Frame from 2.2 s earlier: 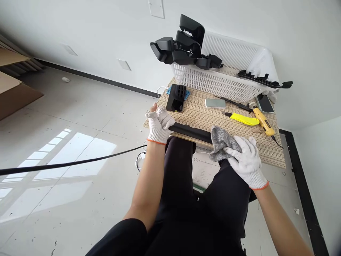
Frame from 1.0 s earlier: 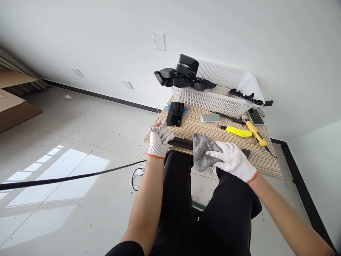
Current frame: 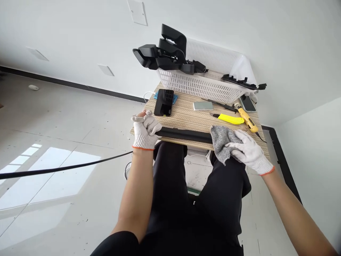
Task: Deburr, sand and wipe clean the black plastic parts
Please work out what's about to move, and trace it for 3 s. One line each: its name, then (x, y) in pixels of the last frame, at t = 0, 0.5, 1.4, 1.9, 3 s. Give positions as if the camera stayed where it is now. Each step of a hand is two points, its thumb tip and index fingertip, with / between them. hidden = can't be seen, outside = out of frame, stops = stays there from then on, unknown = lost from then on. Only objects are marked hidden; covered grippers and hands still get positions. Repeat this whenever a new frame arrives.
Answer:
grey cloth: (222, 142) (176, 137) (185, 138) (196, 142) (200, 142)
long black plastic strip: (192, 135) (214, 136) (171, 134) (181, 136) (184, 136)
right hand: (229, 150)/(225, 144) (183, 150)/(180, 138) (191, 148)/(187, 139) (204, 149)/(200, 143) (208, 149)/(203, 142)

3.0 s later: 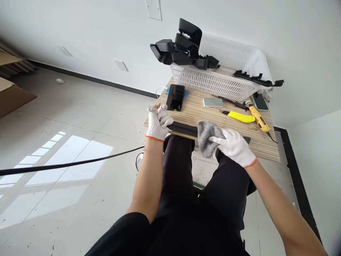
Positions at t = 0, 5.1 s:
grey cloth: (208, 137) (158, 188)
long black plastic strip: (193, 131) (200, 122)
left hand: (158, 102)/(162, 107) (144, 93)/(157, 94)
right hand: (216, 145)/(211, 138) (164, 193)/(149, 179)

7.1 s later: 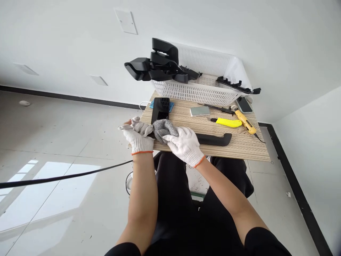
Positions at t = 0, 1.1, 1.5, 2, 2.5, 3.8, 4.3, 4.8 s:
grey cloth: (164, 130) (217, 135) (228, 132) stops
long black plastic strip: (200, 139) (188, 134) (184, 132) (183, 131) (182, 131) (179, 127) (176, 125) (176, 125)
right hand: (168, 141)/(164, 137) (219, 143)/(218, 137) (209, 148)/(215, 135) (194, 155)/(195, 157) (196, 157)/(195, 160) (192, 160)/(192, 168) (192, 164)/(191, 162) (195, 164)/(189, 162)

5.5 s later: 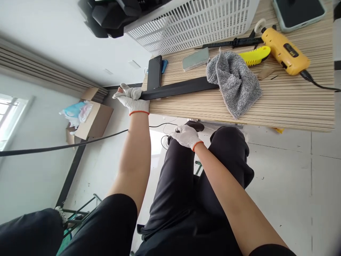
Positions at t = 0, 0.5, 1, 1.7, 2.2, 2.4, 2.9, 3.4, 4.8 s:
long black plastic strip: (178, 88) hidden hidden (185, 94) (187, 92) (184, 91) (185, 91) (186, 94) (184, 99)
right hand: (171, 133)/(174, 136) (176, 135)/(178, 136) (180, 132)/(183, 137) (178, 135)/(181, 131) (169, 137)/(168, 137) (167, 138)/(167, 139) (169, 135)/(173, 139) stops

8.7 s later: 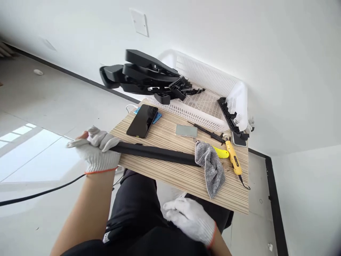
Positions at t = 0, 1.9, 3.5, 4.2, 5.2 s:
grey cloth: (210, 166) (158, 154) (129, 144) (187, 169) (155, 155)
long black plastic strip: (157, 153) (148, 147) (176, 154) (161, 154) (144, 146)
left hand: (79, 126)/(89, 134) (86, 125)/(97, 131) (104, 124)/(104, 129) (105, 123)/(103, 126) (93, 123)/(94, 129)

